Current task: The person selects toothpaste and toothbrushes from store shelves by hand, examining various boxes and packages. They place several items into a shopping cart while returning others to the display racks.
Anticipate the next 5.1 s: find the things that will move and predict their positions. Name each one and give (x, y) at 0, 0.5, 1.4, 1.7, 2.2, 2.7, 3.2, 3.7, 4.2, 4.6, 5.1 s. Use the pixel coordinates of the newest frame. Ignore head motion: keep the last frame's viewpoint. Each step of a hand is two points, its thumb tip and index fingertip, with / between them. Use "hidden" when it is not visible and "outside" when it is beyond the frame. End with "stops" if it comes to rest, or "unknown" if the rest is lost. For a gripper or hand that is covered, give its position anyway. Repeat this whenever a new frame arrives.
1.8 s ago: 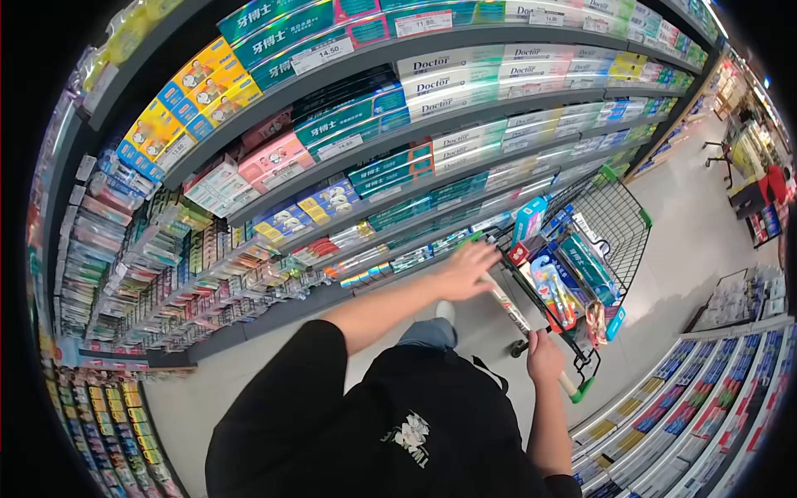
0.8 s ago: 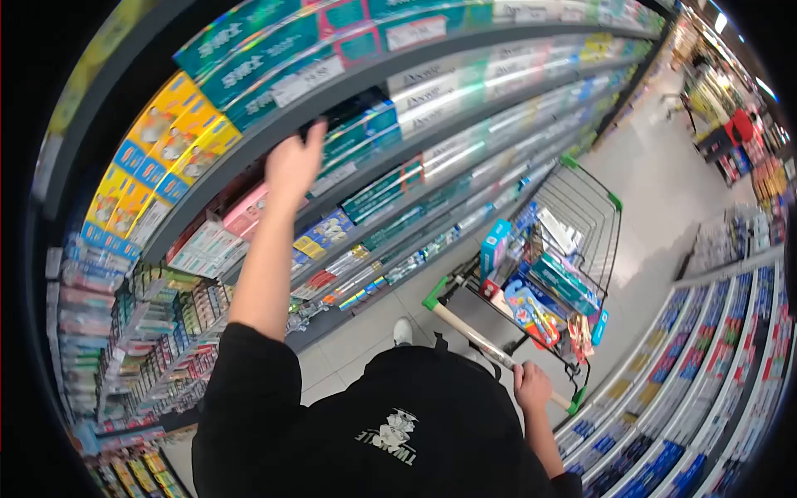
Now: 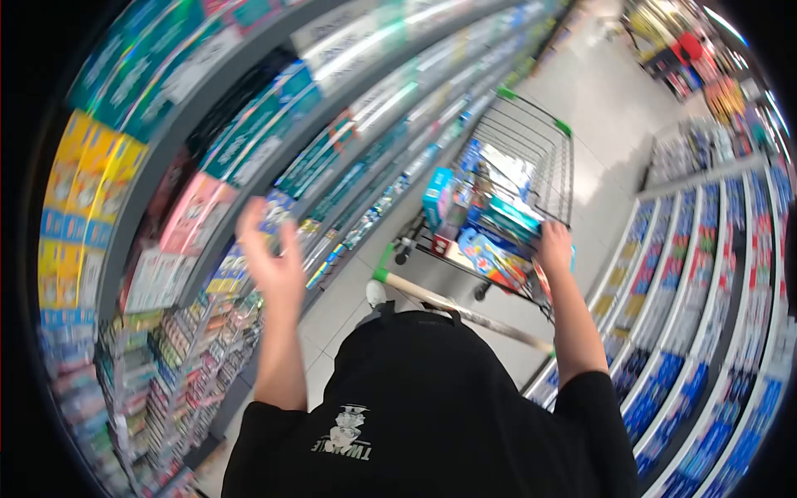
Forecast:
teal toothpaste box: (517, 219) (338, 334) (224, 117) (234, 109) (243, 102) (256, 84) (255, 82) (258, 85) (257, 80) (243, 99) (243, 99)
left hand: (288, 222)/(262, 202) (411, 311)/(422, 270) (206, 176)/(185, 153) (206, 146)/(193, 144) (224, 144)/(194, 129) (252, 109)/(223, 93) (254, 109)/(225, 90) (254, 108)/(227, 95) (258, 111)/(226, 86) (423, 283)/(425, 269) (436, 307)/(403, 295)
right hand: (534, 242)/(543, 225) (477, 298)/(479, 263) (465, 314)/(466, 295) (465, 313)/(468, 300) (465, 312)/(470, 304) (464, 312)/(472, 306) (463, 312)/(473, 308) (461, 310)/(471, 309) (463, 310)/(476, 315) (472, 293)/(478, 303) (461, 302)/(466, 306)

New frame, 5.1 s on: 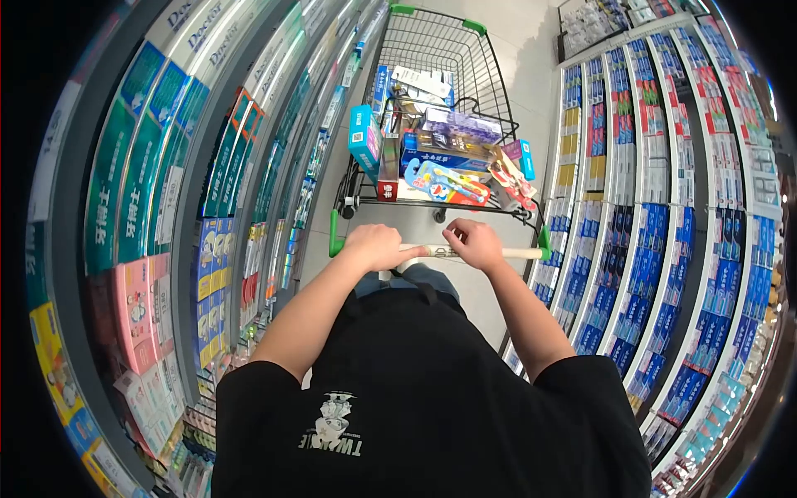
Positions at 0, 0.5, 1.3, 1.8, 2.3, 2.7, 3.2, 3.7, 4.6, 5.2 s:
shopping cart with green corners: (438, 122) (447, 162) (437, 232) (437, 232) (437, 232) (423, 228) (426, 220) (417, 239) (419, 295) (421, 315)
blue and orange children's toothbrush pack: (446, 182) (431, 206) (443, 264) (420, 338) (372, 376) (232, 421) (184, 431) (161, 417) (151, 413) (151, 413)
red and yellow figure-printed toothbrush pack: (513, 178) (513, 178) (513, 178) (513, 178) (513, 178) (513, 178) (513, 178) (513, 178) (513, 178) (479, 331)
left hand: (428, 254)/(387, 256) (418, 294)/(377, 291) (431, 338)/(410, 300) (409, 412)/(410, 393) (348, 445)/(337, 426) (216, 446)/(206, 438) (176, 458)/(168, 450) (147, 439)/(144, 432) (308, 418)/(300, 405) (345, 403)/(344, 396)
right hand: (447, 235)/(452, 236) (452, 220)/(456, 204) (461, 301)/(455, 288) (451, 366)/(452, 355) (417, 390)/(413, 376) (418, 330)/(417, 309) (416, 321)/(429, 310) (403, 343)/(417, 328) (383, 400)/(391, 387) (480, 398)/(490, 389)

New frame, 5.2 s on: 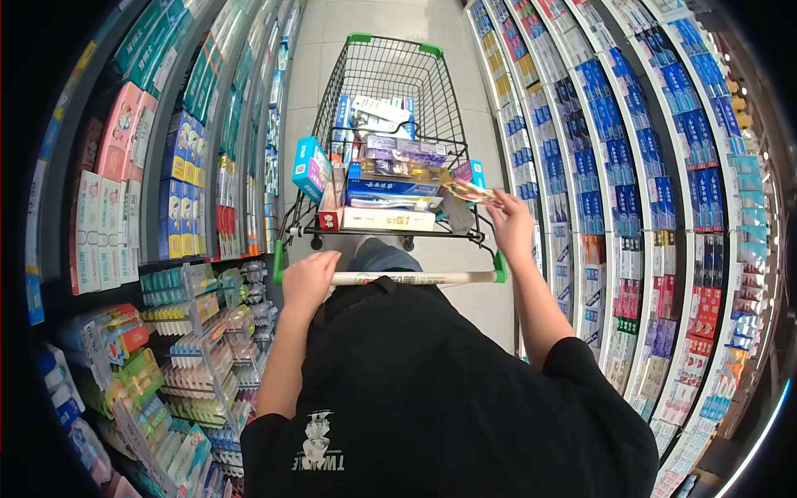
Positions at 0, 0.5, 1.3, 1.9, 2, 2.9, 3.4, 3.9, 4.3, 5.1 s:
shopping cart with green corners: (392, 149) (382, 147) (382, 147) (391, 161) (397, 165) (402, 183) (403, 226) (410, 274) (414, 308) (436, 359)
red and yellow figure-printed toothbrush pack: (467, 189) (414, 242) (361, 217) (322, 256) (322, 272) (343, 460) outside outside outside outside
left hand: (337, 258)/(335, 256) (346, 240)/(316, 194) (318, 261)/(327, 257) (320, 319)/(308, 302) (329, 337)/(318, 321) (364, 480)/(349, 474) outside outside outside (394, 482)/(378, 483)
right hand: (490, 207)/(495, 192) (487, 214)/(479, 206) (419, 226)/(417, 203) (407, 277)/(421, 275) (406, 278)/(421, 276) (420, 296)/(425, 281) (436, 336)/(442, 320) (435, 375)/(445, 361) (428, 400)/(437, 386) (442, 440)/(453, 429)

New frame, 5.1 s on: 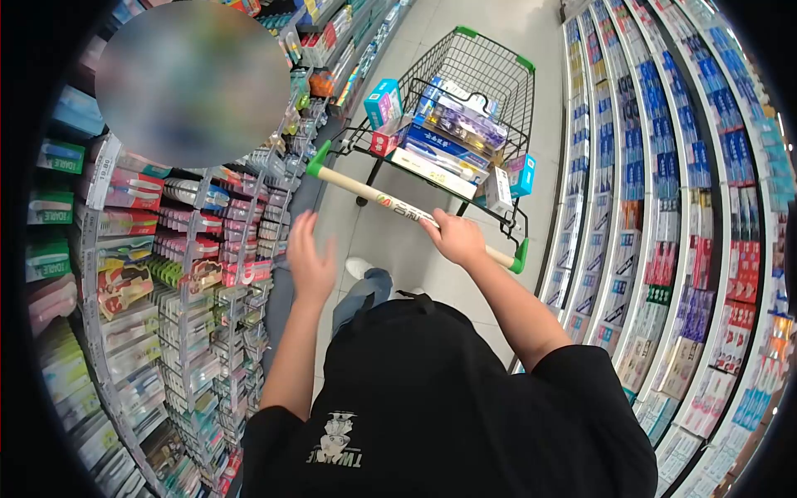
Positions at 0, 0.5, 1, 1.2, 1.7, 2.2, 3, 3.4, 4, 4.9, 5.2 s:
shopping cart with green corners: (455, 124) (462, 178) (465, 187) (460, 193) (450, 207) (450, 207) (451, 207) (443, 206) (422, 231) (400, 283) (405, 291)
gold toothbrush pack: (458, 133) (458, 133) (465, 211) (471, 230) (440, 371) (419, 366) (270, 430) (214, 462) (162, 466) (159, 469) (156, 464)
left hand: (332, 237)/(313, 215) (402, 260)/(383, 269) (404, 281)/(387, 290) (406, 279)/(390, 287) (414, 372)/(436, 341) (414, 400)/(404, 365) (249, 427)/(227, 419) (195, 462)/(184, 462) (172, 463)/(164, 474) (163, 464)/(158, 478) (158, 461)/(155, 475)
right hand: (422, 223)/(441, 227) (451, 282)/(457, 279) (492, 232)/(496, 220) (496, 251)/(501, 239) (485, 355)/(481, 347) (444, 338)/(448, 339) (403, 308)/(419, 304) (397, 307)/(415, 300) (378, 338)/(398, 329) (347, 386)/(367, 380) (345, 390)/(363, 386)

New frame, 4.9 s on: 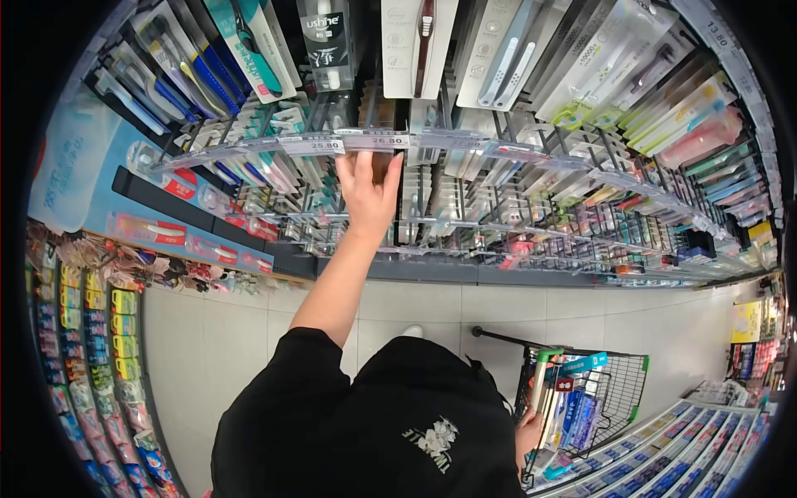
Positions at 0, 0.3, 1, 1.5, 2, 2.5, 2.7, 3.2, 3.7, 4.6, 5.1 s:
shopping cart with green corners: (585, 405) (580, 409) (572, 416) (555, 414) (555, 414) (555, 414) (555, 414) (552, 421) (569, 436) (586, 460) (594, 476)
gold toothbrush pack: (374, 139) (378, 133) (388, 167) (388, 167) (388, 167) (388, 167) (388, 167) hidden hidden hidden hidden
red and silver toothpaste box: (569, 383) (569, 383) (569, 383) (543, 400) (532, 411) (498, 486) (492, 497) outside outside outside outside
left hand: (398, 158)/(371, 134) (401, 148)/(354, 119) (512, 369)/(530, 359) (530, 412)/(544, 393) (525, 404)/(531, 393) (509, 453)/(504, 454) (506, 466)/(498, 467) (470, 452)/(482, 443) (491, 463)/(503, 449) (535, 497)/(539, 482) outside/(552, 494)
right hand: (531, 408)/(531, 418) (521, 406)/(521, 417) (505, 420)/(505, 429) (503, 462)/(502, 463) (490, 480)/(490, 478) outside outside outside outside outside outside

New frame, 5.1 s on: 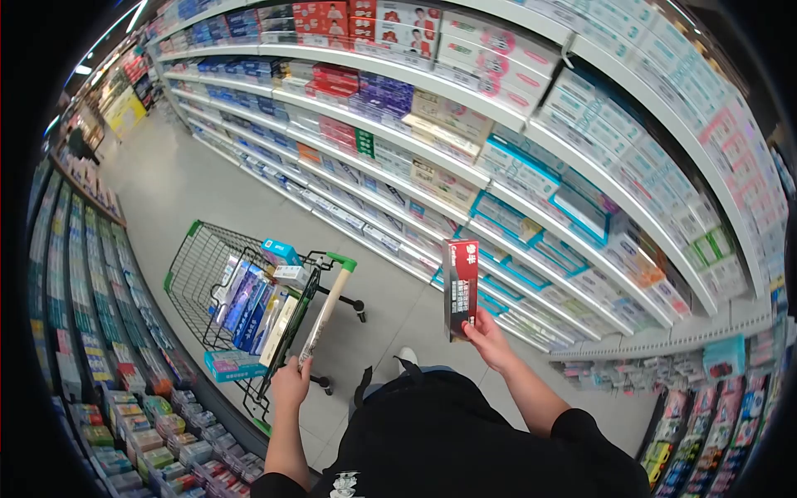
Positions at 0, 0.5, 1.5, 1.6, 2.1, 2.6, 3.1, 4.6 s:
shopping cart with green corners: (247, 303) (240, 271) (232, 223) (232, 221) (229, 214) (231, 226) (241, 233) (241, 233)
red and silver toothpaste box: (461, 289) (394, 204) (332, 73) (332, 71) (328, 73) (337, 78) stops
purple toothpaste box: (243, 296) (243, 296) (243, 296) (243, 296) (243, 296) (243, 296) (232, 213) (317, 149)
left hand: (309, 360)/(297, 371) (298, 324)/(286, 336) (280, 245)/(271, 261) (278, 241)/(270, 257) (277, 237)/(269, 252) (279, 247)/(274, 261) (228, 237)/(212, 227) (286, 206)/(269, 193)
right hand: (464, 322)/(463, 305) (412, 228)/(413, 217) (339, 86)/(347, 81) (338, 87)/(346, 80) (329, 86)/(340, 64) (321, 141)/(312, 130) (351, 187)/(347, 181) (337, 151)/(340, 136)

